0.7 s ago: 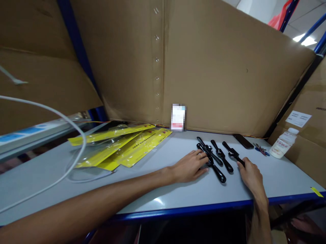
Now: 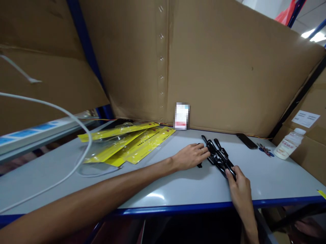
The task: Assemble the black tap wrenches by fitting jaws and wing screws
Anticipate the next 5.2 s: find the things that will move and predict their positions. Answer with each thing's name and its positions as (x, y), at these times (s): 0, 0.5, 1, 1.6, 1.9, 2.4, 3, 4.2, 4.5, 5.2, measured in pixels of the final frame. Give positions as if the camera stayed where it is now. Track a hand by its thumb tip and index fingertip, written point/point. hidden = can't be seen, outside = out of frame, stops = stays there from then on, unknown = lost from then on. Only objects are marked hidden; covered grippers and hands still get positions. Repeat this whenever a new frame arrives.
black two-handled wrench: (221, 159) (211, 158) (209, 163) stops
left hand: (203, 157)/(205, 158) (198, 155)/(195, 157) (204, 162)/(201, 162) (206, 162)/(207, 161) (208, 163)/(205, 162) (206, 163)/(205, 165) (207, 163)/(205, 163) (207, 167)/(204, 167) (207, 160)/(202, 163) (208, 163)/(201, 163)
right hand: (227, 168)/(227, 173) (221, 169)/(219, 172) (215, 174)/(216, 175) stops

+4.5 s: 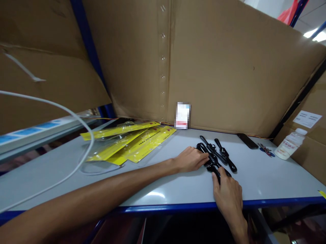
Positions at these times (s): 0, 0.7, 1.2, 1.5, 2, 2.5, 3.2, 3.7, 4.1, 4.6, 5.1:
black two-handled wrench: (213, 158) (213, 158) (213, 158) (213, 158) (213, 158) (213, 158) (213, 158) (213, 158) (213, 158) (211, 154) (204, 157)
black two-handled wrench: (210, 163) (209, 163) (209, 163) (209, 163) (209, 163) (209, 163) (209, 163) (209, 163) (209, 164) (194, 160) (192, 162)
left hand: (207, 160)/(203, 162) (209, 163)/(202, 162) (208, 167)/(203, 168) (207, 162)/(204, 164) (204, 158)/(203, 160) (204, 163)/(199, 166) (204, 161)/(205, 161) (205, 163)/(205, 166) (201, 158)/(204, 158) (200, 151)/(206, 147) (211, 166)/(216, 162)
right hand: (216, 174)/(217, 174) (216, 174)/(216, 175) (216, 174)/(217, 175) (216, 174)/(216, 174) (216, 174)/(216, 174) (216, 174)/(217, 174) (216, 174)/(217, 173) (216, 174)/(217, 173) (216, 174)/(217, 174) (213, 162)/(213, 158) (217, 165)/(211, 162)

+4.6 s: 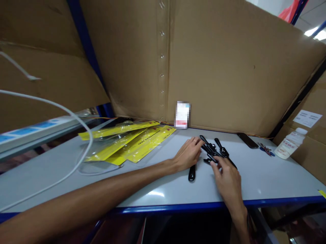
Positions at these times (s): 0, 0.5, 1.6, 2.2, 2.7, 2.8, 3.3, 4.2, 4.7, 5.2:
black two-handled wrench: (211, 154) (205, 157) (192, 143) stops
black two-handled wrench: (211, 147) (211, 147) (214, 165) (213, 168) stops
black two-handled wrench: (194, 160) (191, 162) (184, 145) stops
small black jaw plate: (208, 161) hidden (175, 154) stops
left hand: (199, 150)/(206, 147) (210, 165)/(216, 161) (213, 167)/(212, 164) (213, 162)/(209, 164) (215, 165)/(212, 165) (214, 164)/(216, 164) (217, 166)/(217, 164) (216, 164)/(212, 164) stops
right hand: (213, 162)/(213, 157) (217, 165)/(211, 162) (223, 183)/(224, 184) (218, 182)/(216, 178) (218, 182)/(217, 182) (217, 182)/(217, 182) (217, 182)/(217, 182) (217, 182)/(218, 180) (217, 182)/(218, 182) (216, 183)/(219, 185)

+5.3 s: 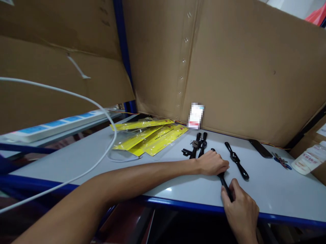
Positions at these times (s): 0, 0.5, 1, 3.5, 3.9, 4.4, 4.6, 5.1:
right hand: (225, 189)/(228, 191) (225, 188)/(227, 190) (225, 188)/(227, 191) (241, 192)/(229, 214) (227, 178)/(230, 182) (227, 184)/(226, 183) stops

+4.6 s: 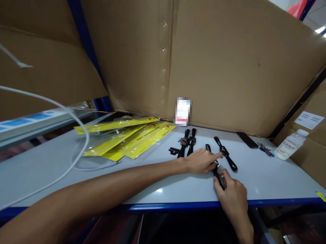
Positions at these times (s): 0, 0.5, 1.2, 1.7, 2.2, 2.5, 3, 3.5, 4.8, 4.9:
left hand: (214, 164)/(216, 163) (216, 165)/(211, 166) (215, 162)/(212, 163) (215, 162)/(213, 163) (216, 164)/(209, 165) (215, 163)/(214, 162) (215, 161)/(214, 159) (213, 161)/(217, 161) (212, 162)/(213, 164) (213, 161)/(213, 163)

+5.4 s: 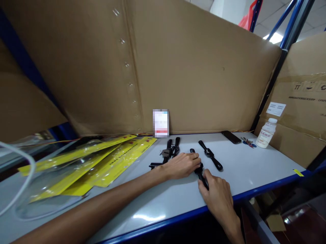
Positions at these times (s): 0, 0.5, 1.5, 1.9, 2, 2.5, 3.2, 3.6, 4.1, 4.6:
black two-handled wrench: (209, 153) (209, 153) (209, 153) (209, 153) (209, 153) (209, 153) (209, 153) (211, 154) (214, 160) (213, 161)
left hand: (200, 165)/(196, 168) (198, 165)/(200, 165) (199, 164)/(197, 166) (203, 170)/(203, 165) (202, 170)/(203, 166) (199, 165)/(202, 167) (188, 153)/(194, 152) (188, 155)/(196, 152) (187, 157)/(194, 153) (202, 167)/(200, 167)
right hand: (202, 180)/(202, 176) (203, 180)/(202, 177) (203, 179)/(204, 178) (203, 180)/(204, 177) (203, 180)/(204, 177) (204, 179)/(205, 178) (212, 162)/(214, 159) (218, 166)/(218, 163) (220, 173)/(219, 168) (220, 174)/(219, 168)

